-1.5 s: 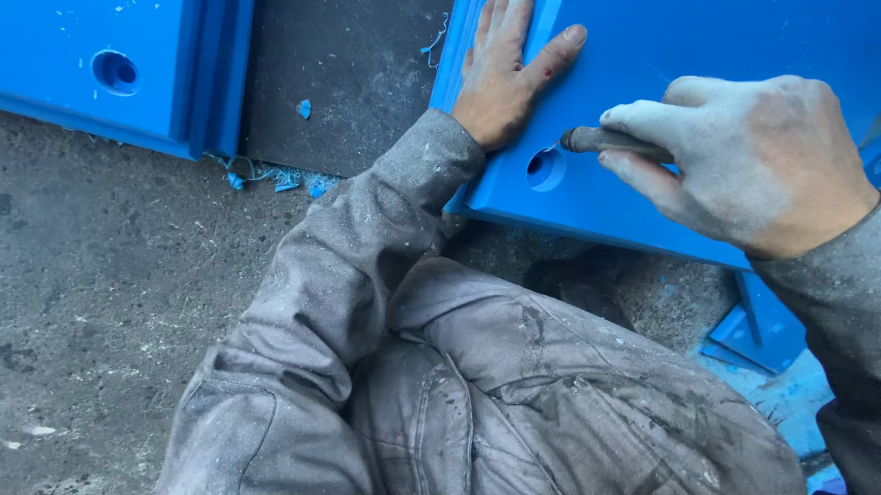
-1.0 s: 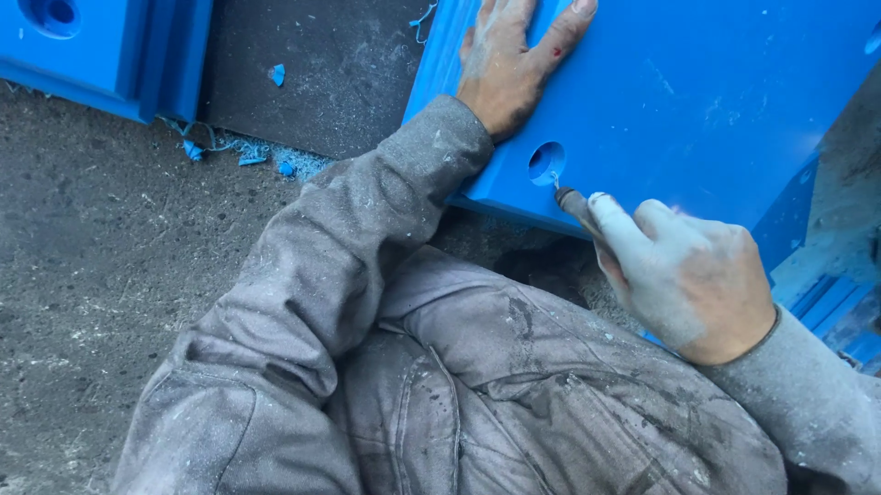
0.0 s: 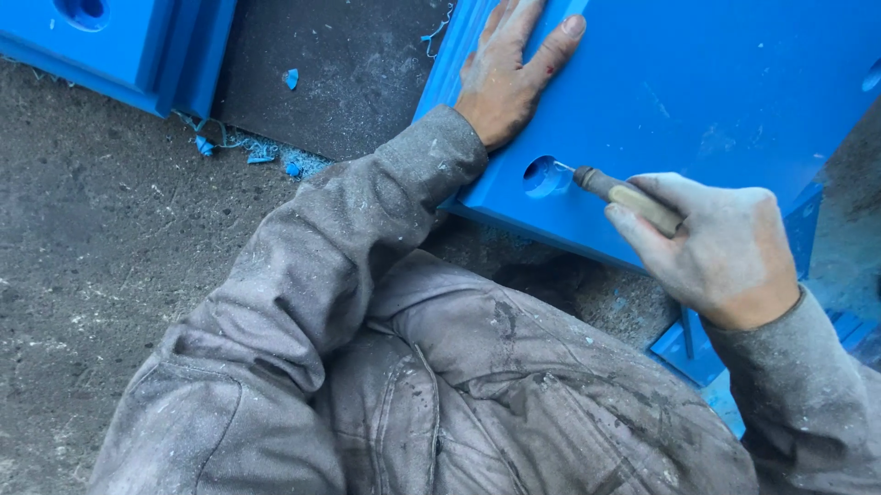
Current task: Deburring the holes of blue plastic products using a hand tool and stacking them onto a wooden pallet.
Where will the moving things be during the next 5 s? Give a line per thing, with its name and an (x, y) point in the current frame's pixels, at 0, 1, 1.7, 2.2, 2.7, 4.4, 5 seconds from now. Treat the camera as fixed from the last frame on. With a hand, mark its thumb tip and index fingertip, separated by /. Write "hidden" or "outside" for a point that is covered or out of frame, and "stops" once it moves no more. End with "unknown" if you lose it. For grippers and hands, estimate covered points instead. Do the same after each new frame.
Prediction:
hand deburring tool: (624, 198) (748, 221) (768, 316) hidden hidden (342, 128) hidden
blue plastic plate with four holes: (80, 36) (80, 36) (80, 36) outside outside (124, 272) (493, 27)
left hand: (572, 37)/outside (580, 193)/(610, 133) (436, 165)/(435, 136) (75, 26)/outside (47, 26)/outside unknown
right hand: (615, 208)/(630, 177) (779, 230)/(752, 216) (750, 307)/(763, 308) unknown

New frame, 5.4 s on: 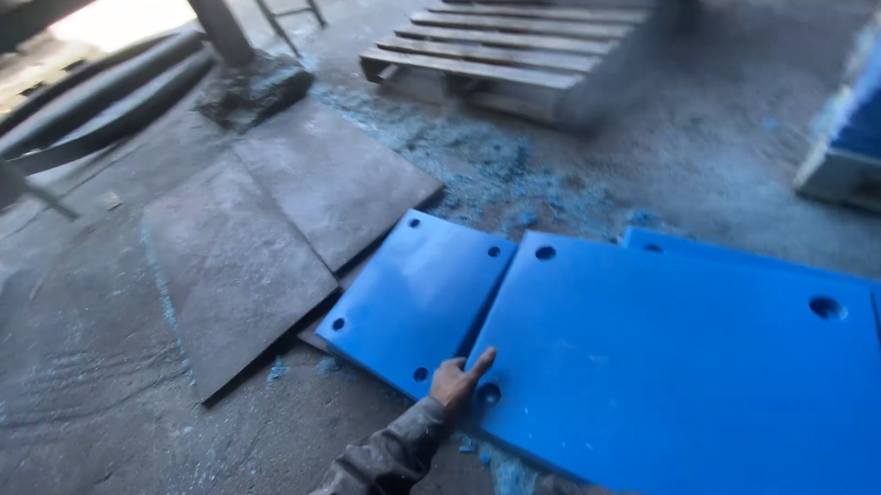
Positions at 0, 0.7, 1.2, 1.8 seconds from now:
blue plastic plate with four holes: (674, 378) (769, 375) (792, 368) (781, 364)
left hand: (488, 360)/(474, 379) (587, 359)/(576, 331) (581, 354)/(580, 341) (622, 368)/(601, 333)

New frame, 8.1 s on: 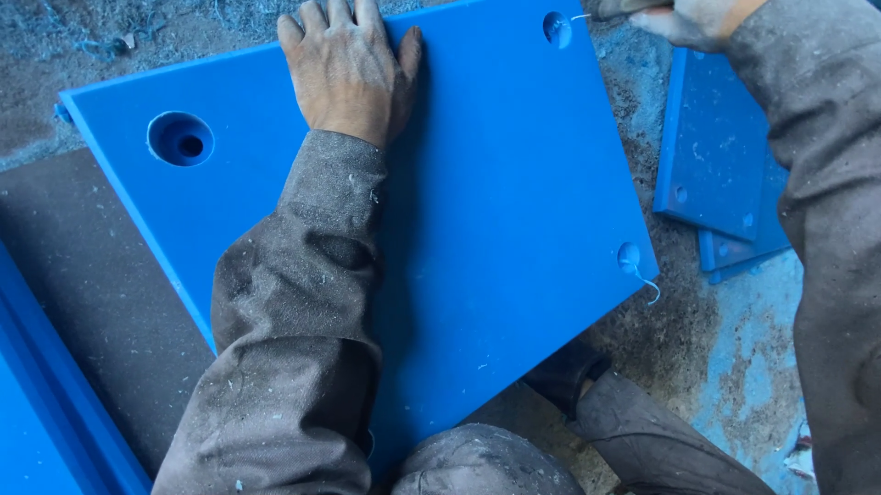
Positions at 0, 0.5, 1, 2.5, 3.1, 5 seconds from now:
hand deburring tool: hidden hidden outside (134, 185) (186, 62) (378, 474)
left hand: (408, 32)/(353, 0) (400, 32)/(355, 26) (414, 23)/(368, 7) (417, 55)/(414, 56) (453, 14)/(448, 19) (337, 204)/(345, 194)

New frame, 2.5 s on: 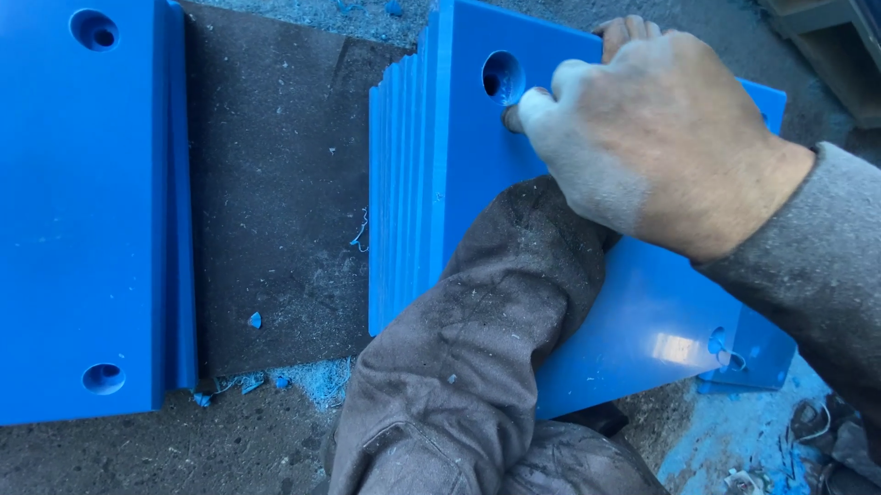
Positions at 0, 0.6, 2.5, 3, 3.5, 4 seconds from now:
hand deburring tool: (518, 118) (512, 22) (533, 449) outside (545, 471) (688, 468)
left hand: (640, 101)/(629, 100) (678, 82)/(665, 82) (469, 185)/(478, 180) (498, 167)/(506, 165) unknown
right hand: (561, 126)/(551, 108) (524, 43)/(506, 29) (548, 484)/(538, 440) outside/(499, 492) outside/(528, 460) (686, 483)/(665, 450)

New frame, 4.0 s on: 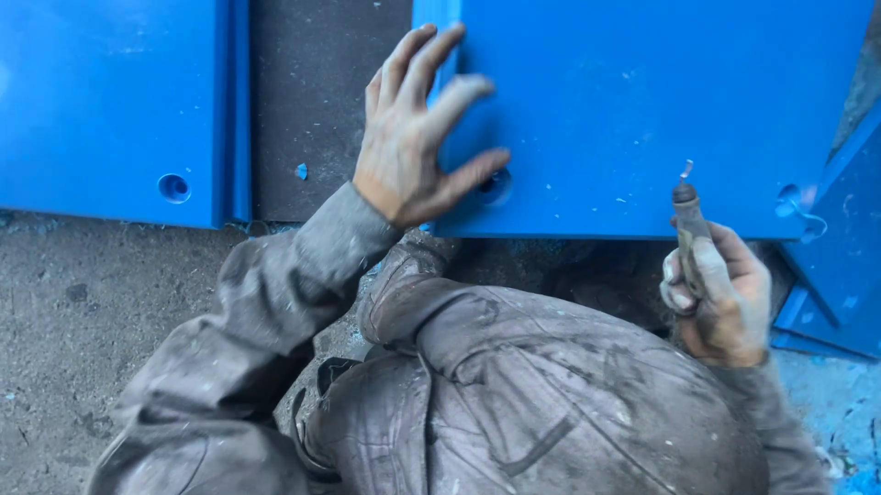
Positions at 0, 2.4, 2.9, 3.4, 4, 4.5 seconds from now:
hand deburring tool: (692, 237) (316, 174) (316, 232) (764, 206) outside outside
blue plastic plate with four holes: (107, 103) (237, 339) (228, 333) (331, 106) (686, 37) (690, 39)
left hand: (497, 147)/(481, 85) outside/(239, 476) unknown
right hand: (688, 246)/(671, 227) (313, 224)/(358, 192) (342, 272)/(316, 223) (723, 243)/(747, 188) (862, 203)/outside (874, 207)/(874, 194)

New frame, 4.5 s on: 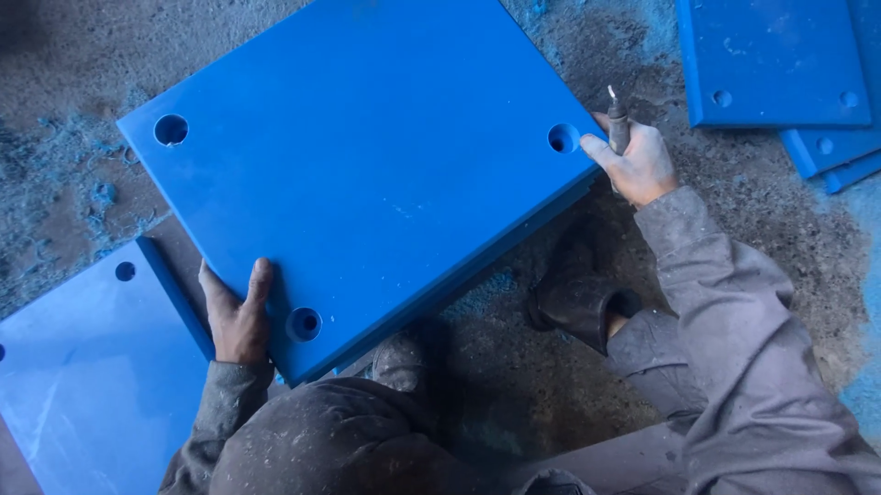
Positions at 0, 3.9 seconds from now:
hand deburring tool: (618, 124) outside
blue plastic plate with four holes: (361, 172) (311, 139)
left hand: (263, 269)/(212, 243) (308, 22)/(274, 50)
right hand: (584, 140)/(593, 122) outside

